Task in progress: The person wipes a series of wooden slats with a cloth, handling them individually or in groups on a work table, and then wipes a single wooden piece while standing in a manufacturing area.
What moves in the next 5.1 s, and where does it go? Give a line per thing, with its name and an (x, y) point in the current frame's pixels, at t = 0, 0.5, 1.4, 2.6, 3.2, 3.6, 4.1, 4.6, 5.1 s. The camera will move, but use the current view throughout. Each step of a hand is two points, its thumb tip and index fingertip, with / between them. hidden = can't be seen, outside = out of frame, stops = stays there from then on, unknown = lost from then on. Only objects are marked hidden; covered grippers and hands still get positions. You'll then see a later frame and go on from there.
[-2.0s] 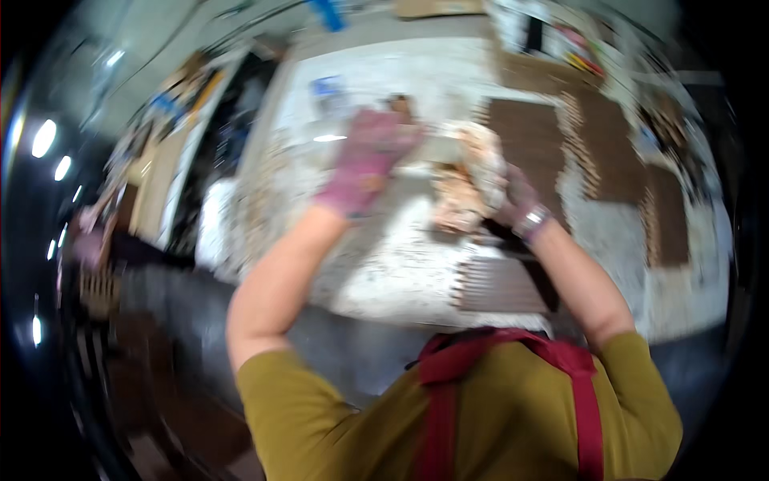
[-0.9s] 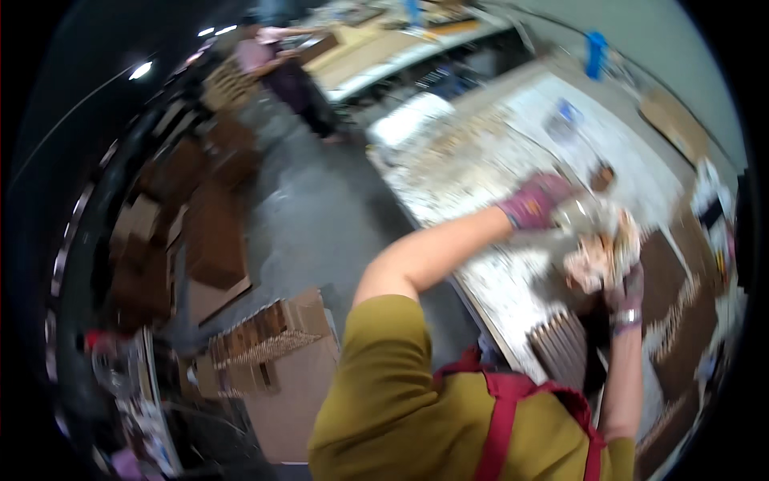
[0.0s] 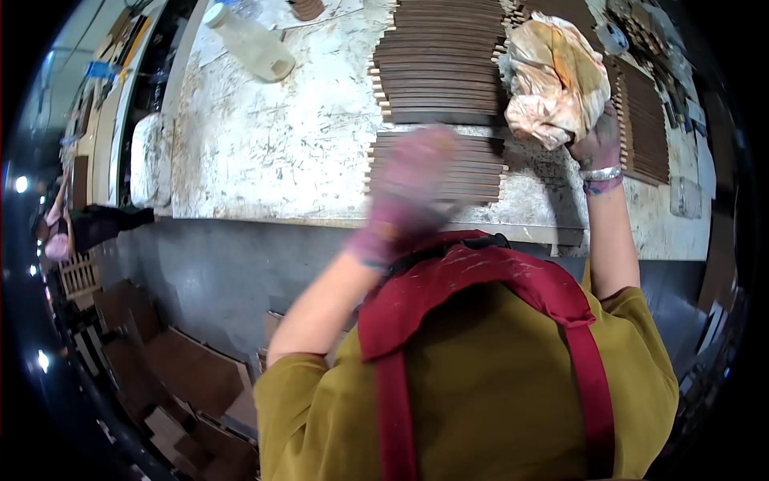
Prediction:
stained white cloth: (555, 82) (398, 164) (401, 177) (342, 145) (354, 141) (373, 163) (349, 167) (346, 96) (354, 151)
small bundle of brown wooden slats: (447, 168) (439, 168) hidden (424, 166) (418, 166) (431, 180) (420, 178) (424, 156) (427, 179)
left hand: (461, 191)/(458, 141) (518, 175)/(492, 148) (508, 164)/(496, 148) (514, 160)/(504, 131) (509, 163)/(496, 134) (508, 172)/(504, 156) (507, 165)/(499, 144) (510, 164)/(495, 131) (514, 165)/(505, 136)
right hand: (580, 93)/(568, 63) (419, 167)/(390, 148) (414, 193)/(393, 183) (342, 134)/(327, 115) (346, 126)/(338, 110) (401, 182)/(385, 175) (373, 173)/(360, 165) (336, 74)/(327, 57) (373, 176)/(358, 166)

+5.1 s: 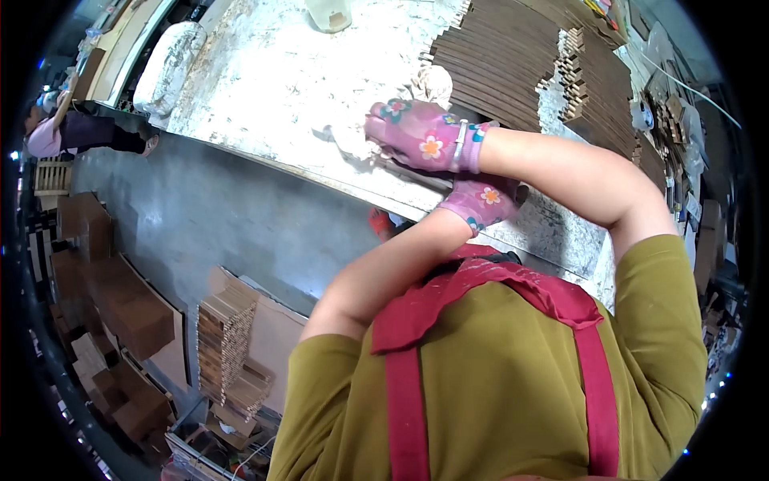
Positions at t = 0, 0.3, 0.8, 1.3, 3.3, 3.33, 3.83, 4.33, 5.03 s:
stained white cloth: (382, 120) (388, 122) (572, 42) (523, 243) (439, 134) (433, 131) (428, 135) (410, 135) (395, 141)
small bundle of brown wooden slats: (435, 176) (434, 175) (470, 169) (457, 158) (442, 176) (441, 178) (440, 198) (427, 200) (422, 197)
left hand: (523, 188)/(521, 160) (523, 192)/(521, 165) (485, 200)/(480, 126) (420, 177)/(394, 124) (412, 183)/(411, 151) (412, 184)/(412, 154) (405, 184)/(409, 166) (412, 180)/(421, 151) (406, 179)/(417, 151)
right hand: (392, 150)/(381, 135) (399, 151)/(389, 134) (643, 32)/(623, 7) (528, 223)/(528, 210) (447, 175)/(443, 151) (446, 173)/(443, 151) (404, 157)/(404, 138) (406, 164)/(409, 142) (405, 160)/(413, 138)

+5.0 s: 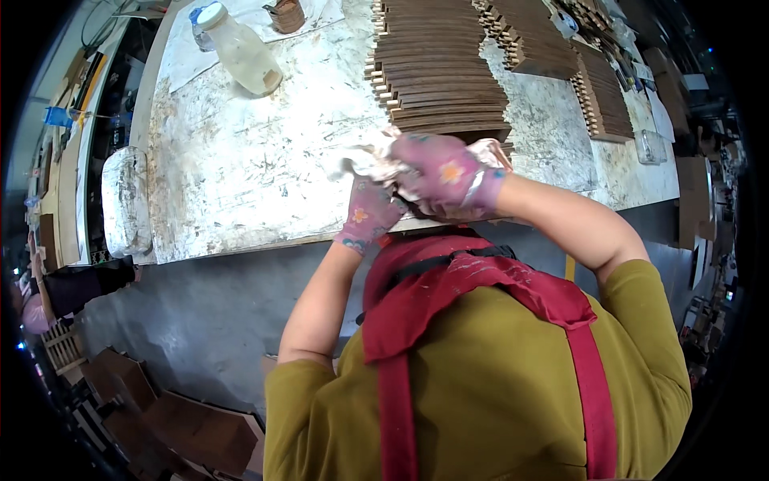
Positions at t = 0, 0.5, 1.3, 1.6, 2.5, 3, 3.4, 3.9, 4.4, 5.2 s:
stained white cloth: (390, 162) (440, 153) (544, 169) (400, 177) (561, 173) (531, 176) (442, 146) (415, 149) (398, 163) (511, 198)
small bundle of brown wooden slats: (433, 198) (426, 170) (456, 166) (465, 164) (456, 170) (453, 161) (443, 178) (461, 155) (459, 155) (453, 148)
left hand: (410, 191)/(407, 161) (412, 191)/(395, 159) (420, 193)/(406, 154) (405, 206)/(401, 175) (423, 195)/(407, 156) (426, 185)/(392, 151) (425, 189)/(398, 154) (427, 190)/(420, 157) (419, 187)/(415, 161) (424, 175)/(385, 120)
right hand: (408, 175)/(404, 152) (452, 147)/(449, 125) (540, 162)/(543, 142) (423, 194)/(421, 181) (562, 159)/(568, 150) (543, 170)/(546, 164) (470, 183)/(464, 162) (432, 188)/(426, 169) (411, 191)/(410, 178) (498, 177)/(507, 172)

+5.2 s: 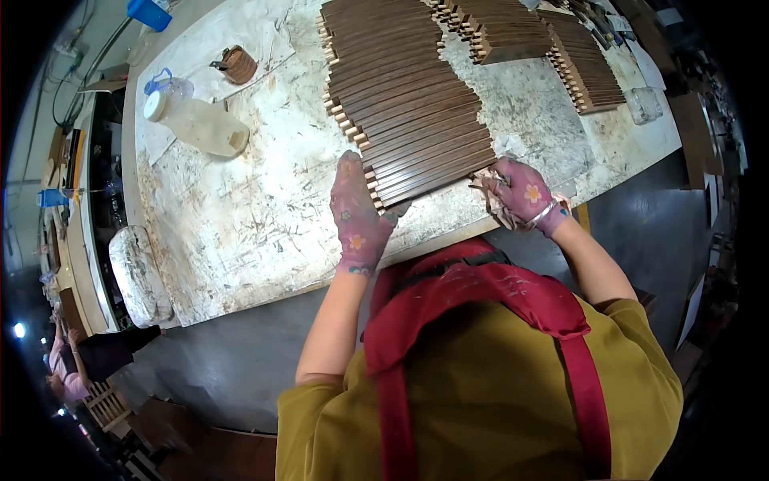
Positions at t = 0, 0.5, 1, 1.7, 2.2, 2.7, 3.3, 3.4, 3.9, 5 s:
stained white cloth: (505, 202) (509, 190) (506, 202) (485, 169) (483, 170) (499, 55) (506, 99) stops
small bundle of brown wooden slats: (433, 168) (432, 171) (432, 170) (417, 113) stops
long row of brown wooden slats: (390, 72) (390, 73) (388, 66) (374, 33) (372, 31) (378, 37) stops
narrow brown wooden piece: hidden hidden hidden hidden hidden hidden (382, 45) (377, 41) (381, 45) (438, 138)
left hand: (409, 202)/(357, 157) (385, 196)/(330, 154) (344, 108)/(341, 87) (390, 136)/(360, 96) (385, 140)/(353, 97) (327, 82)/(323, 68) (330, 73)/(326, 64) (330, 73)/(327, 64) (333, 74)/(329, 66) (372, 165)/(370, 150)
right hand: (487, 185)/(496, 176) (489, 190)/(492, 179) (443, 208)/(455, 214) (435, 136)/(442, 143) (440, 151)/(437, 139) (507, 51)/(508, 42) (440, 35)/(446, 27) (433, 32)/(439, 31) (439, 29)/(438, 31) (537, 125)/(526, 105)

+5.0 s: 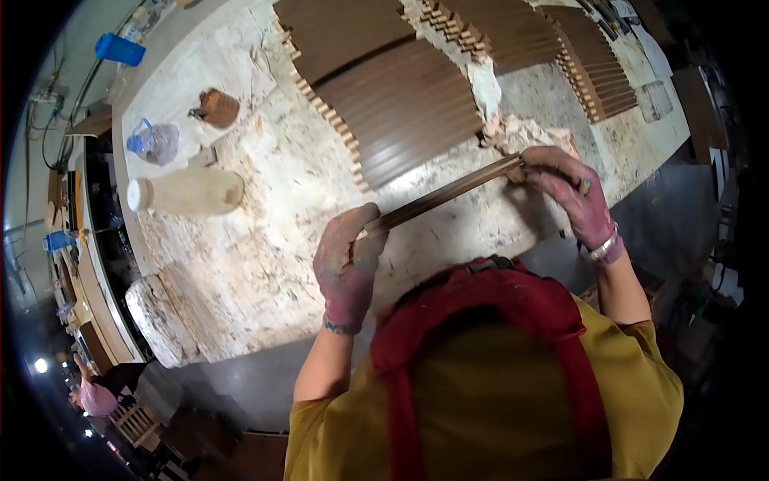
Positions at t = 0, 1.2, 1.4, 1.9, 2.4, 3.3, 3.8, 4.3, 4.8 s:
stained white cloth: (523, 135) (407, 209) (438, 189) (454, 201) (483, 188) (432, 215) (409, 215) (398, 220) (482, 165)
narrow brown wooden piece: (442, 195) (446, 206) (442, 211) (449, 208) (449, 209) (449, 210) (449, 206) (447, 195) (441, 201)
left hand: (374, 226)/(371, 211) (414, 228)/(410, 213) (413, 227)/(410, 214) (416, 231)/(409, 212) (415, 227)/(411, 211) (408, 229)/(412, 209) (412, 229)/(411, 214) (407, 226)/(395, 209) (417, 224)/(413, 217)
right hand: (550, 175)/(537, 137) (424, 235)/(415, 214) (457, 223)/(446, 198) (461, 224)/(448, 201) (492, 199)/(492, 175) (448, 223)/(439, 203) (421, 231)/(412, 215) (398, 230)/(399, 212) (496, 178)/(498, 155)

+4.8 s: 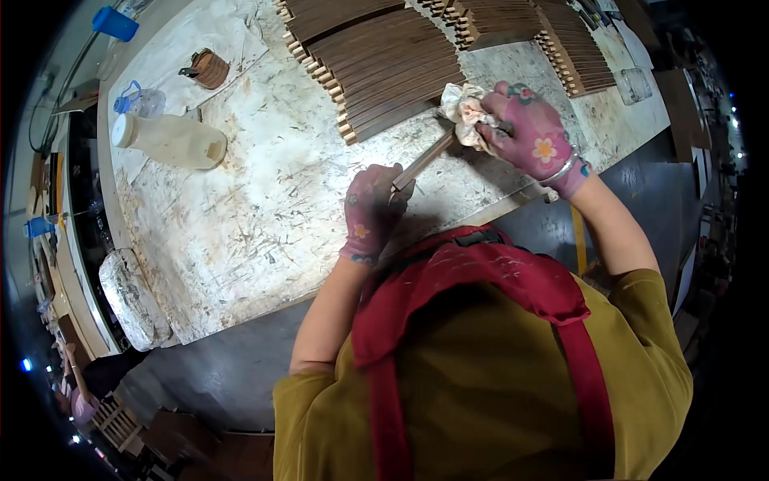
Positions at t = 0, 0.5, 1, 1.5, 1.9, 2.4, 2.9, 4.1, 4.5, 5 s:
stained white cloth: (469, 117) (436, 142) (437, 137) (501, 99) (490, 99) (449, 173) (423, 135) (421, 152) stops
narrow brown wooden piece: (428, 156) (437, 149) (436, 159) (441, 146) (426, 148) (402, 132) (396, 122) (412, 143) stops
left hand: (403, 181)/(400, 173) (410, 191)/(405, 170) (413, 184)/(406, 173) (416, 181)/(407, 170) (395, 170)/(387, 157) (369, 153)/(338, 134) (364, 143)/(336, 120) (352, 168)/(332, 141) (350, 164)/(332, 135) (351, 170)/(334, 135)
right hand: (483, 128)/(484, 107) (436, 172)/(434, 154) (433, 172)/(435, 154) (496, 120)/(499, 87) (498, 113)/(507, 97) (445, 167)/(443, 163) (428, 144)/(418, 127) outside outside outside

